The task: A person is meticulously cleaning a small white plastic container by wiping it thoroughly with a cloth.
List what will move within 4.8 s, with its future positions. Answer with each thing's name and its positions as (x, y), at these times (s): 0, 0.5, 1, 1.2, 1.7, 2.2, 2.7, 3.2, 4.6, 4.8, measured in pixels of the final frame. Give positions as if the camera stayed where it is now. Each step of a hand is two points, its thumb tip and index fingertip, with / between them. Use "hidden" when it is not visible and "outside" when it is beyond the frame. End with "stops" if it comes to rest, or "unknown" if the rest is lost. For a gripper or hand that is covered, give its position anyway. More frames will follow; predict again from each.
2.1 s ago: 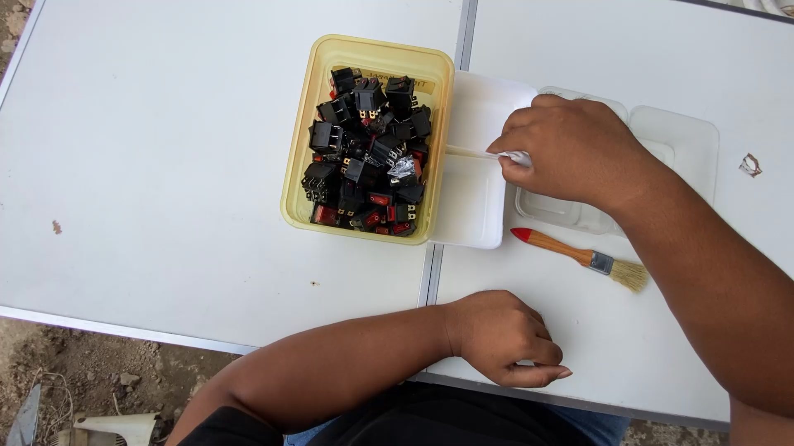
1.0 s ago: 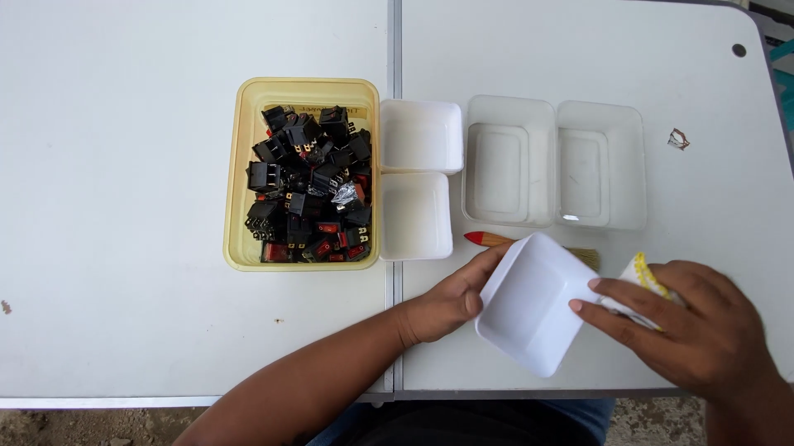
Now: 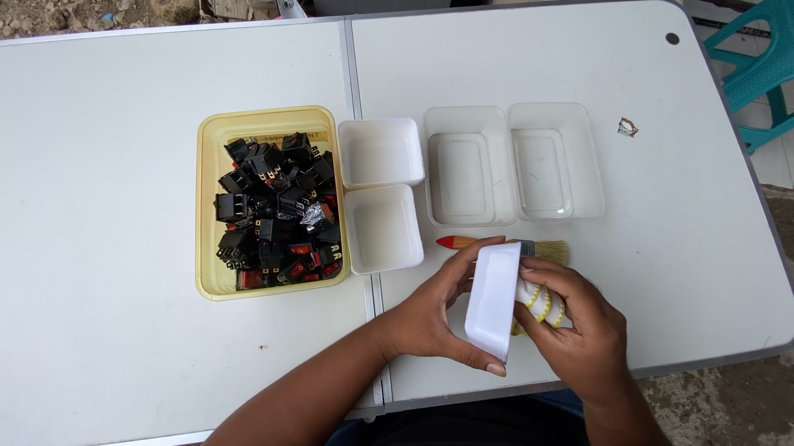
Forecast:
small white plastic container: (494, 300) (495, 305) (487, 301) (495, 306) (489, 304) (498, 323) (497, 322) (497, 315) (491, 305) (489, 306)
white cloth with yellow trim: (540, 304) (533, 303) (524, 333) (540, 300) (531, 335) (530, 326) (533, 295) (540, 312) (530, 318) (537, 289)
left hand: (495, 373)/(506, 243) (495, 374)/(513, 247) (483, 372)/(505, 251) (491, 374)/(508, 244) (483, 373)/(507, 251) (494, 388)/(517, 272) (489, 383)/(514, 261) (491, 382)/(512, 260) (485, 370)/(499, 251) (488, 366)/(500, 251)
right hand: (512, 301)/(529, 274) (525, 286)/(516, 277) (493, 345)/(495, 319) (510, 288)/(521, 269) (503, 352)/(500, 311) (526, 337)/(514, 304) (528, 293)/(527, 267) (529, 308)/(530, 282) (522, 310)/(517, 286) (530, 274)/(529, 259)

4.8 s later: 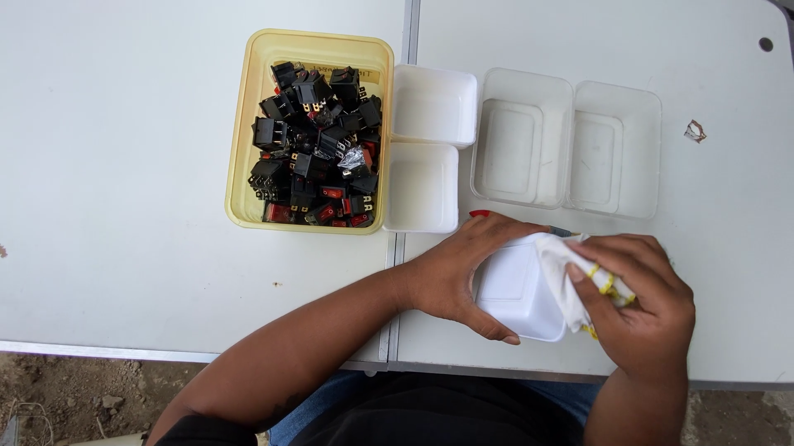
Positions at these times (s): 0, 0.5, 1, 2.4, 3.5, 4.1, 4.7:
small white plastic container: (521, 287) (524, 280) (527, 286) (536, 269) (537, 289) (511, 253) (556, 385)
white cloth with yellow trim: (578, 279) (541, 335) (582, 256) (612, 264) (574, 302) (506, 353) (645, 215)
clear rectangular plastic container: (614, 151) (614, 151) (614, 151) (614, 151) (614, 151) (614, 151) (635, 148)
left hand: (508, 346)/(545, 233) (501, 344)/(545, 233) (509, 348)/(545, 235) (518, 342)/(544, 209) (509, 362)/(556, 227) (501, 336)/(497, 182) (524, 408)/(590, 363)
right hand: (573, 263)/(576, 247) (552, 347)/(537, 328) (580, 241)/(585, 223) (635, 259)/(643, 228) (551, 286)/(568, 274) (513, 330)/(505, 308) (601, 191)/(643, 204)

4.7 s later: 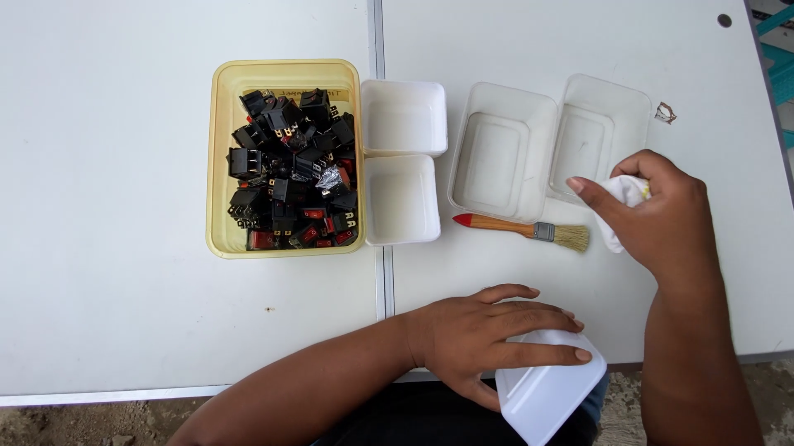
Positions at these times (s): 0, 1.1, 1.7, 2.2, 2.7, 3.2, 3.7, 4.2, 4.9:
small white plastic container: (548, 382) (538, 361) (515, 265) (526, 301) (519, 291) stops
white cloth with yellow trim: (619, 203) (565, 204) (574, 217) (576, 187) hidden hidden hidden hidden (577, 202)
clear rectangular plastic container: (502, 152) (490, 142) (494, 137) (495, 125) (493, 138) stops
clear rectangular plastic container: (599, 140) (580, 132) (584, 140) (583, 122) (582, 126) (575, 128) (573, 129) (570, 129) (579, 131)
wooden paintbrush with red tip: (524, 228) (527, 230) (543, 228) (536, 222) (534, 221) (527, 219) stops
left hand: (520, 408)/(578, 357) (516, 390)/(568, 326) (515, 318)/(526, 215) (511, 344)/(545, 259) (503, 332)/(537, 247) (502, 336)/(528, 237) (502, 336)/(529, 239) (502, 337)/(530, 239) (502, 341)/(531, 247)
right hand: (574, 184)/(617, 192) (550, 190)/(537, 166) (566, 204)/(538, 186) (587, 186)/(527, 175) (568, 190)/(536, 189) (558, 185)/(528, 195) (559, 186)/(524, 197) (549, 187)/(521, 197) (548, 213)/(547, 181)

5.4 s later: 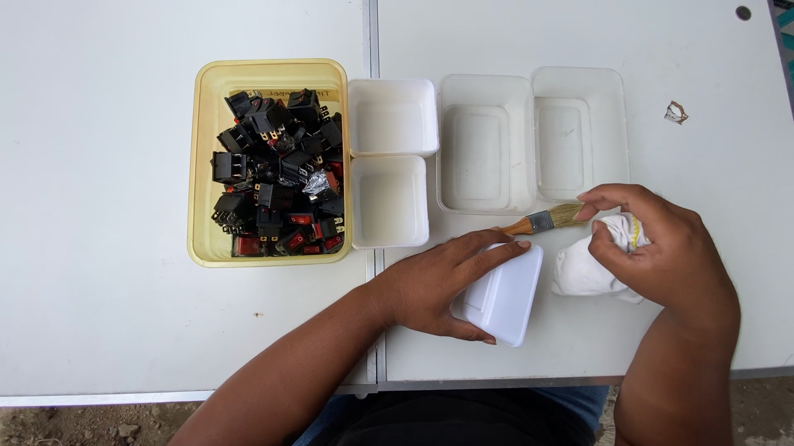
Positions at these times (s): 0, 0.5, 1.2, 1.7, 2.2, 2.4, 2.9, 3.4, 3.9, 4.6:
small white plastic container: (501, 292) (508, 304) (507, 271) (507, 287) (499, 283) (491, 302) (499, 288) (488, 261) (497, 261) (516, 288)
white cloth with yellow trim: (598, 260) (573, 247) (575, 251) (613, 260) (544, 271) (540, 275) (557, 290) (511, 284) (535, 297) (580, 267)
left hand: (493, 344)/(522, 246) (493, 367)/(526, 254) (502, 332)/(524, 222) (497, 344)/(524, 241) (497, 355)/(515, 222) (474, 341)/(517, 241) (485, 350)/(512, 225) (484, 325)/(493, 195) (496, 333)/(495, 201) (516, 321)/(523, 257)
right hand: (600, 230)/(588, 197) (549, 215)/(549, 190) (548, 213)/(547, 197) (603, 202)/(611, 181) (546, 368)/(556, 302) (528, 305)/(537, 260) (560, 314)/(536, 264) (515, 255)/(496, 254) (513, 288)/(510, 266) (555, 276)/(546, 240)

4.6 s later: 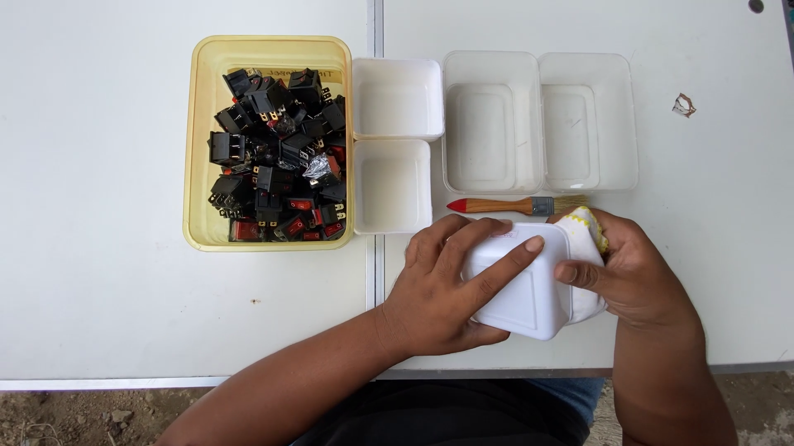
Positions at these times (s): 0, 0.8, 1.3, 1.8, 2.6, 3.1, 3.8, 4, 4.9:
small white plastic container: (519, 280) (502, 239) (499, 228) (500, 231) (483, 233) (479, 237) (485, 221) (479, 222) (491, 238)
white cloth with yellow trim: (583, 260) (650, 195) (579, 212) (498, 261) (544, 209) (496, 238) (563, 199) (602, 196) (562, 233)
left hand: (517, 312)/(528, 248) (491, 284)/(466, 225) (487, 262)/(473, 220) (464, 260)/(471, 231) (481, 261)/(467, 223) (472, 262)/(465, 220) (475, 255)/(459, 218) (479, 257)/(458, 211) (475, 282)/(467, 251)
right hand: (558, 268)/(549, 232) (689, 171)/(697, 161) (560, 208)/(580, 179) (478, 307)/(455, 302) (556, 234)/(528, 210) (511, 289)/(464, 267) (599, 216)/(567, 184) (632, 218)/(653, 195) (557, 265)/(568, 232)

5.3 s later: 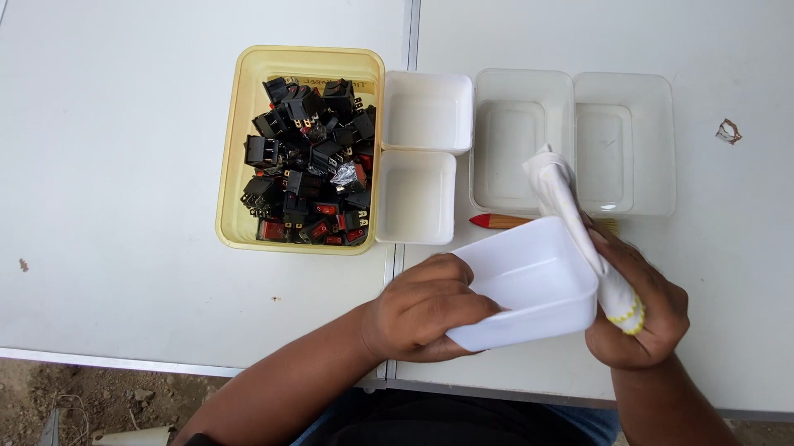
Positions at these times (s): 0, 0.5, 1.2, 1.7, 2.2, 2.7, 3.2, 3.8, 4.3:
small white plastic container: (521, 284) (500, 258) (473, 196) (482, 213) (479, 189) (478, 192) (481, 200) (465, 174) (532, 251)
white cloth with yellow trim: (588, 242) (607, 217) (507, 248) (535, 212) (472, 250) (464, 254) (559, 187) (608, 200) (597, 199)
left hand: (488, 334)/(495, 308) (487, 300)/(471, 276) (428, 236)/(446, 201) (446, 223)/(466, 208) (433, 207)/(450, 190) (430, 198)/(451, 192) (439, 210)/(452, 188) (426, 221)/(426, 184) (481, 286)/(501, 291)
right hand: (591, 284)/(601, 241) (626, 250)/(650, 207) (502, 299)/(469, 290) (534, 261)/(522, 225) (491, 329)/(455, 273) (477, 325)/(450, 270) (561, 209)/(572, 173) (639, 202)/(647, 170) (604, 232)/(607, 188)

